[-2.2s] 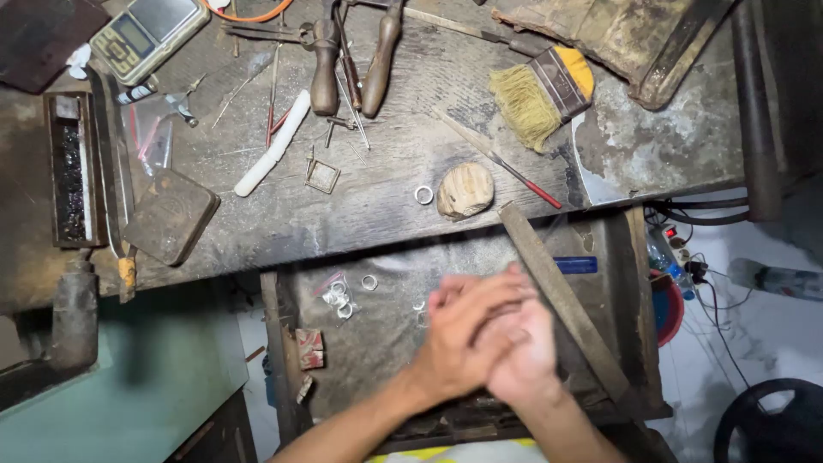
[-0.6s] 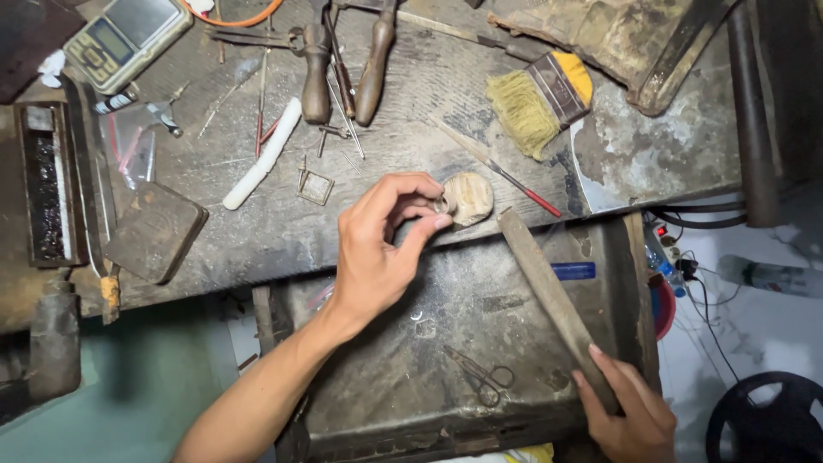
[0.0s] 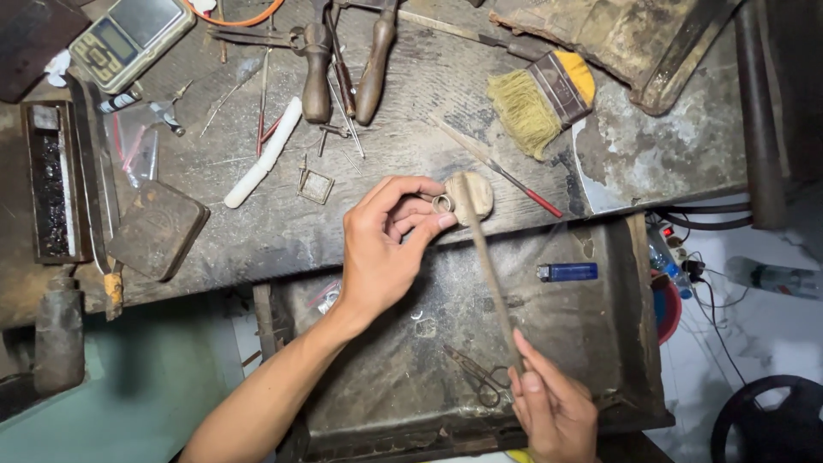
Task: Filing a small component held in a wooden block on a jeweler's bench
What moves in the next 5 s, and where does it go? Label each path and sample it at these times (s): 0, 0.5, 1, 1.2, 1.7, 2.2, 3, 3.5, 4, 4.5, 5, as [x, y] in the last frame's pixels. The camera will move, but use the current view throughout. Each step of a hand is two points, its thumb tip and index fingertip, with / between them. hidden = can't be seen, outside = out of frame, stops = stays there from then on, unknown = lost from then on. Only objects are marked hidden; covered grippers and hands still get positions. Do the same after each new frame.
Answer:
large flat metal file: [514, 354] [499, 359] [510, 362] [501, 374] [478, 290] [473, 247] [478, 255] [506, 310] [480, 271] [499, 294] [481, 274]
left hand: [451, 217]/[439, 194] [439, 213]/[438, 199] [437, 204]/[438, 203] [436, 204]/[436, 206] [441, 201]/[438, 200] stops
right hand: [526, 373]/[522, 335] [504, 374]/[501, 332] [512, 378]/[517, 343] [503, 386]/[506, 355] [477, 312]/[479, 277] [483, 265]/[474, 229] [477, 274]/[477, 235] [512, 342]/[517, 305] [476, 293]/[481, 254] [504, 329]/[506, 291] [477, 298]/[484, 259]

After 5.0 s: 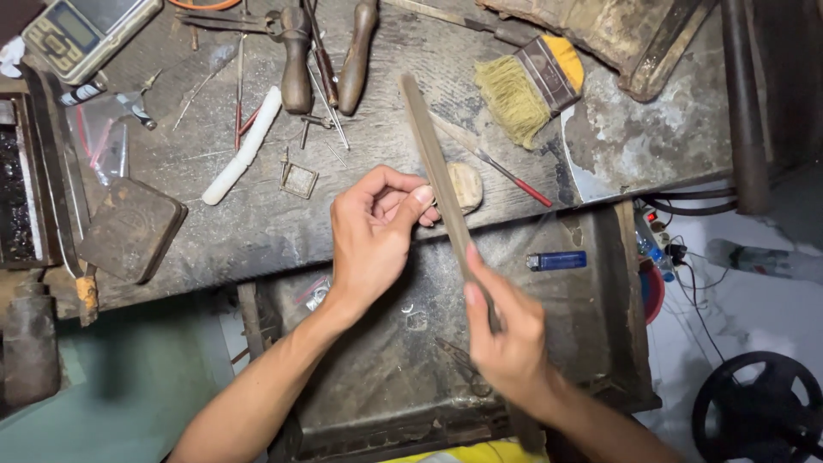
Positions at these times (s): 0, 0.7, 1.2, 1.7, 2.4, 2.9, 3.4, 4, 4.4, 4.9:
large flat metal file: [471, 268] [489, 365] [463, 237] [493, 356] [449, 230] [465, 253] [479, 323] [496, 297] [479, 292] [446, 230]
right hand: [467, 292]/[474, 252] [484, 375]/[490, 345] [463, 247]/[453, 207] [482, 363]/[491, 332] [456, 256]/[453, 217] [470, 281]/[476, 238] [471, 336]/[475, 300] [496, 339]/[493, 306] [479, 308]/[471, 270] [450, 247]/[443, 203]

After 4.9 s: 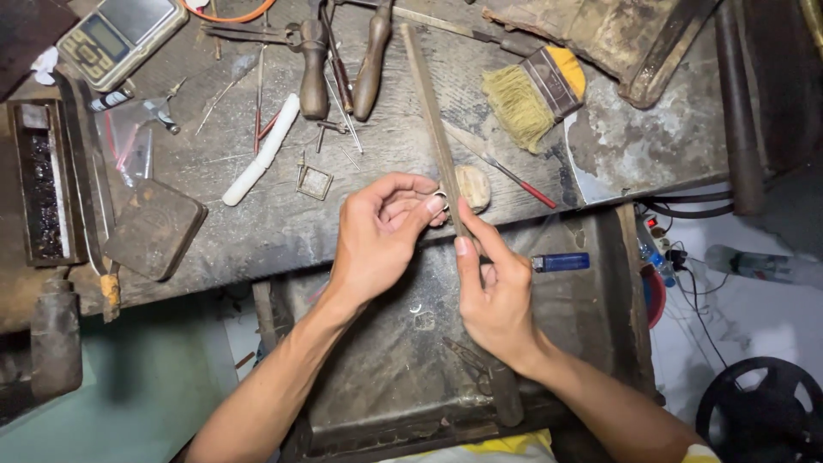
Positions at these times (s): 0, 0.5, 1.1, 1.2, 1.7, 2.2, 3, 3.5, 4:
large flat metal file: [462, 226] [459, 223] [497, 349] [489, 306] [487, 262] [482, 264] [491, 309] [502, 275] [470, 237]
right hand: [465, 243]/[459, 202] [467, 251]/[463, 209] [490, 358]/[495, 323] [487, 322]/[487, 283] [492, 287]/[492, 245] [478, 280]/[479, 240] [484, 321]/[486, 284] [508, 307]/[508, 270] [474, 251]/[463, 214]

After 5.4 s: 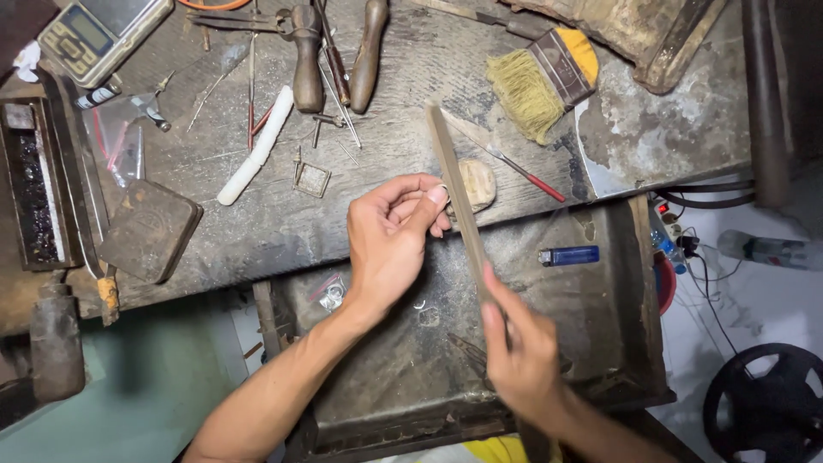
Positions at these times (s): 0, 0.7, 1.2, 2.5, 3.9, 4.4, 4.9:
large flat metal file: [490, 298] [511, 367] [484, 239] [501, 332] [495, 316] [501, 279] [480, 240]
right hand: [486, 312]/[488, 274] [512, 376]/[512, 342] [490, 248]/[478, 205] [493, 343]/[498, 309] [488, 326]/[492, 287] [506, 307]/[508, 269] [480, 251]/[471, 214]

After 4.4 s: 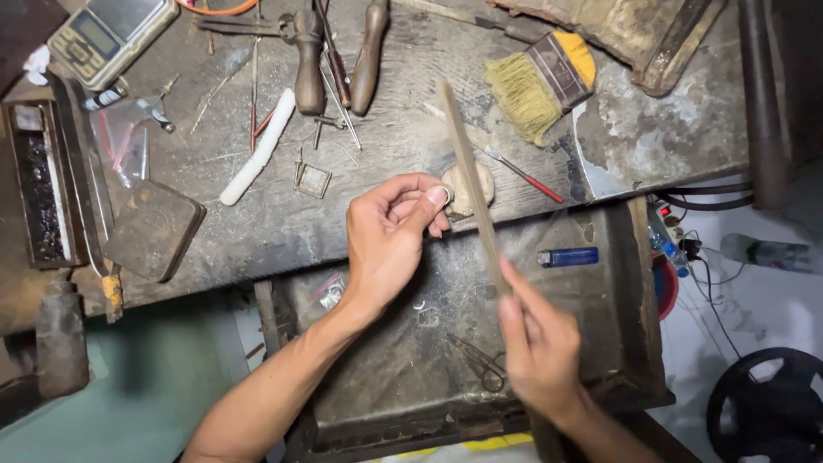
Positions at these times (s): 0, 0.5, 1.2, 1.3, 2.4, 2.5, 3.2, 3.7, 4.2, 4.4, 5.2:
large flat metal file: [500, 278] [479, 239] [497, 310] [487, 260] [493, 275] [503, 321] [475, 241] [484, 274] [511, 331] [503, 351] [502, 347]
right hand: [505, 305]/[507, 268] [478, 250]/[469, 214] [499, 321]/[494, 288] [487, 268]/[474, 230] [495, 299]/[497, 258] [504, 342]/[508, 302] [480, 260]/[476, 215] [482, 290]/[481, 254] [517, 350]/[516, 313] [499, 359]/[503, 324] [495, 353]/[502, 320]

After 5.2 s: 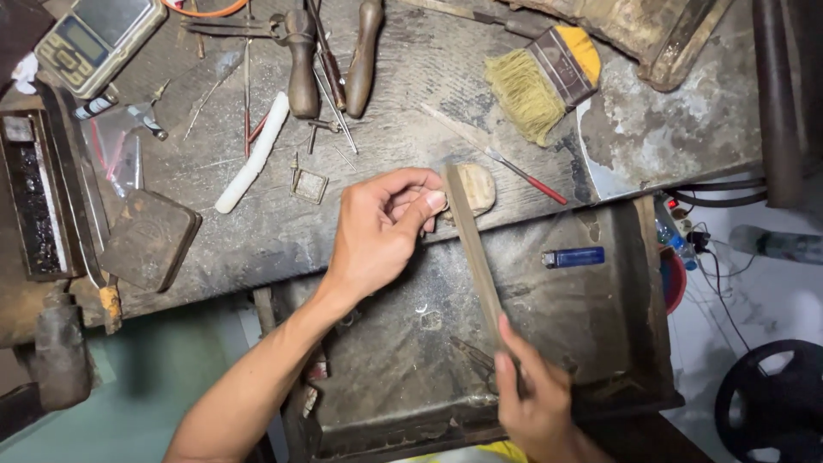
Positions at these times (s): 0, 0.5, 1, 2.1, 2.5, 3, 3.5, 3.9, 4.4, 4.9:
large flat metal file: [504, 354] [502, 270] [482, 248] [529, 261] [544, 310] [543, 307] [542, 305] [541, 306] [520, 343] [491, 358]
left hand: [442, 200]/[445, 189] [444, 200]/[447, 194] [443, 201]/[448, 194] [439, 209]/[443, 188] [447, 220]/[443, 192] [448, 223]/[433, 213] [447, 218]/[440, 210] [454, 223]/[442, 204] [447, 211]/[442, 188] [444, 203]/[440, 194]
right hand: [497, 359]/[504, 326] [508, 306]/[509, 265] [477, 262]/[476, 213] [526, 288]/[538, 248] [528, 308]/[561, 273] [526, 306]/[553, 268] [526, 309]/[553, 267] [518, 321]/[542, 280] [526, 371]/[529, 328] [490, 372]/[493, 334]

